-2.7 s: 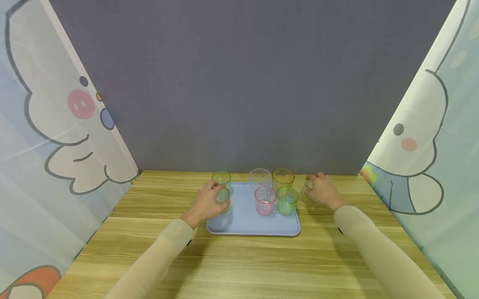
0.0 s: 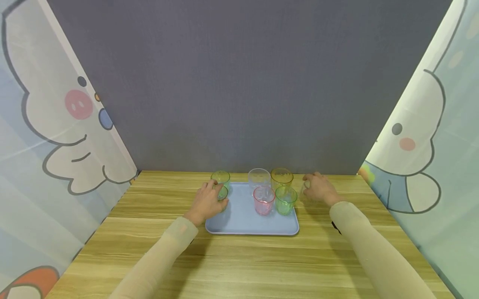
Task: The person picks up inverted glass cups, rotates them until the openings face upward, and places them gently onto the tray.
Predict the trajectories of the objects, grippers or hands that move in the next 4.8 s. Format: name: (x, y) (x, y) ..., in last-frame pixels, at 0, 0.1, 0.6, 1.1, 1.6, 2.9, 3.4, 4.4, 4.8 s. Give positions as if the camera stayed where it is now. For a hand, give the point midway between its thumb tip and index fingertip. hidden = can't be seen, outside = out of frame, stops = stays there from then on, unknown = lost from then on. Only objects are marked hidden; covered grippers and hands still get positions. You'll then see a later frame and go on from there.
clear glass cup: (308, 191) (308, 191) (311, 190) (306, 184) (306, 178) (300, 166) (292, 164) (276, 171) (268, 179)
left hand: (223, 194) (223, 195) (223, 194) (223, 194) (224, 194) (225, 190) (234, 186) (238, 180) (243, 182)
right hand: (306, 187) (307, 187) (312, 186) (309, 179) (310, 173) (307, 161) (302, 161) (288, 170) (279, 179)

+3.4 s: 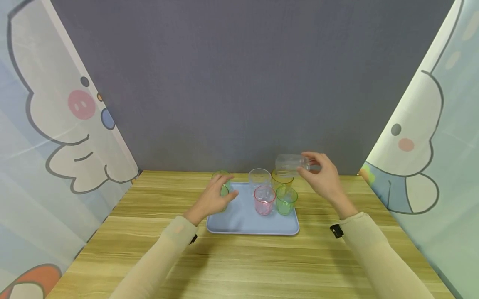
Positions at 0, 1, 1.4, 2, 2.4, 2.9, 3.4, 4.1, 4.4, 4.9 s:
clear glass cup: (293, 164) (277, 171) (268, 180) (262, 188) (259, 190) (257, 190) (254, 188) (248, 184) (244, 183) (241, 182)
left hand: (235, 186) (239, 180) (243, 182) (247, 185) (247, 187) (245, 188) (243, 186) stops
right hand: (303, 161) (288, 170) (279, 179) (272, 186) (269, 189) (267, 191) (269, 193) (272, 212) (274, 219) (278, 233)

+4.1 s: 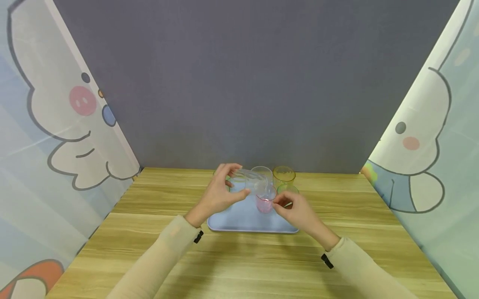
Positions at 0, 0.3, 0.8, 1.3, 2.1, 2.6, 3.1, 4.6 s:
clear glass cup: (249, 182) (246, 181) (242, 180) (241, 182) stops
right hand: (274, 210) (275, 217) (280, 231) (282, 239) stops

